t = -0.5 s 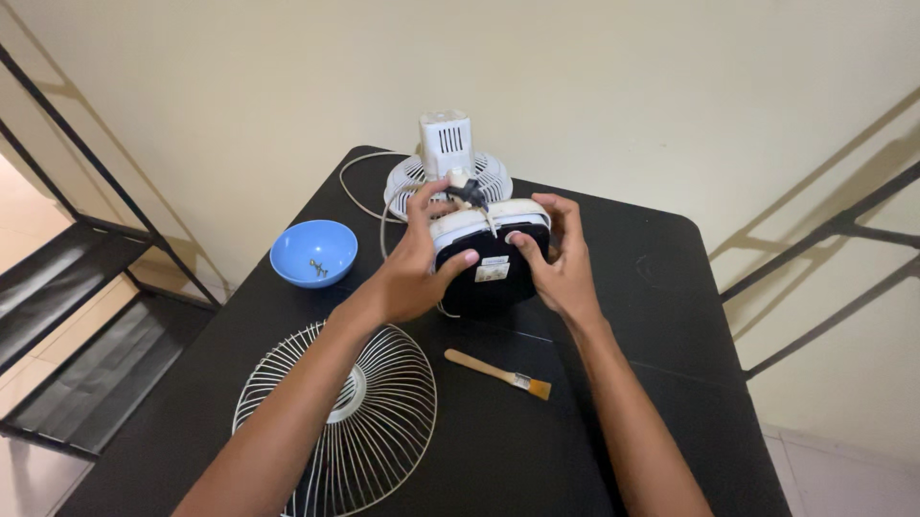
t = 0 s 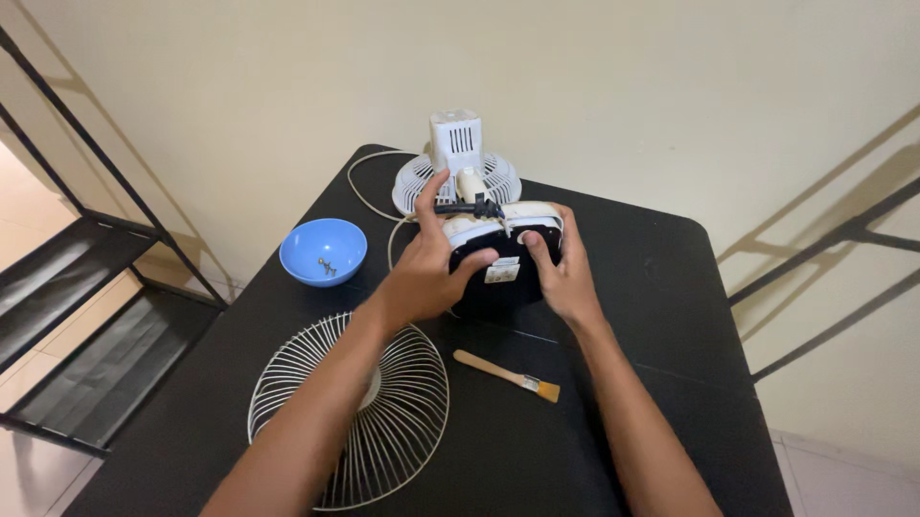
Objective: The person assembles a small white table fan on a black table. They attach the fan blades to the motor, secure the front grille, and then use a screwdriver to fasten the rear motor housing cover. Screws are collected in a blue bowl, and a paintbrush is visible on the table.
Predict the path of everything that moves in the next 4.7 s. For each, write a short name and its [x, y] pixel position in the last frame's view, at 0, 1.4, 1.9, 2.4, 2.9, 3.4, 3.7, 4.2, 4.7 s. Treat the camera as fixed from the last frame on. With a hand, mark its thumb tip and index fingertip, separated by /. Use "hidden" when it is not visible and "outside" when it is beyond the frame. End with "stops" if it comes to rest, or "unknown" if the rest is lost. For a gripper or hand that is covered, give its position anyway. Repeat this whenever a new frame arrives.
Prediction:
small white table fan with black base underside: [486, 224] [500, 204] [521, 197] [523, 212] [514, 228] [513, 236] [515, 241] [515, 247] [517, 256]
left hand: [484, 253]/[440, 173] [492, 268]/[464, 156] [497, 252]/[446, 143] [488, 230]/[462, 148] [479, 241]/[460, 154] [480, 248]/[466, 171] [480, 264]/[463, 201] [482, 286]/[477, 220] [480, 321]/[444, 258]
right hand: [525, 232]/[530, 212] [530, 239]/[536, 212] [557, 221]/[564, 198] [573, 204]/[563, 201] [556, 224]/[560, 197] [557, 242]/[556, 221] [557, 260]/[557, 235] [555, 285]/[561, 256] [551, 300]/[572, 276]

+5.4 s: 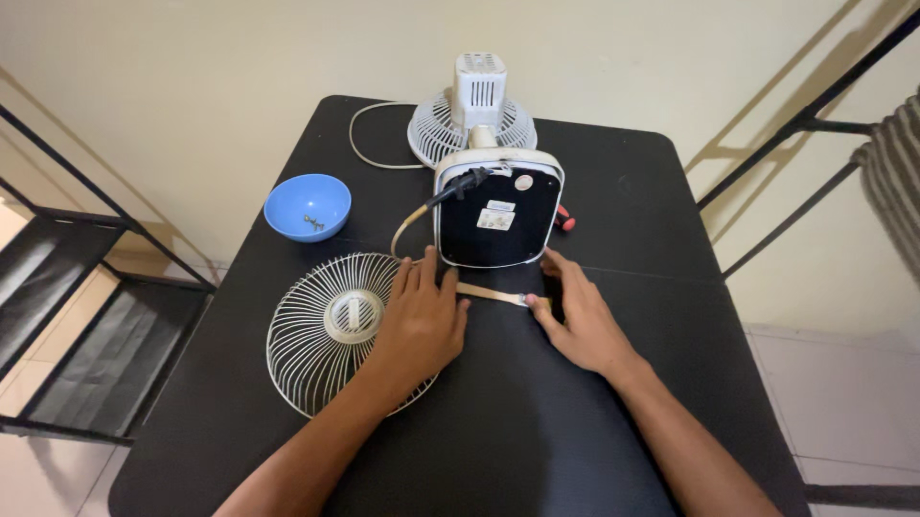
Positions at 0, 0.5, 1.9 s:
left hand: [466, 302]/[451, 268] [464, 320]/[469, 296] [522, 366]/[506, 334]
right hand: [530, 302]/[548, 249] [530, 301]/[546, 258] [518, 339]/[527, 328]

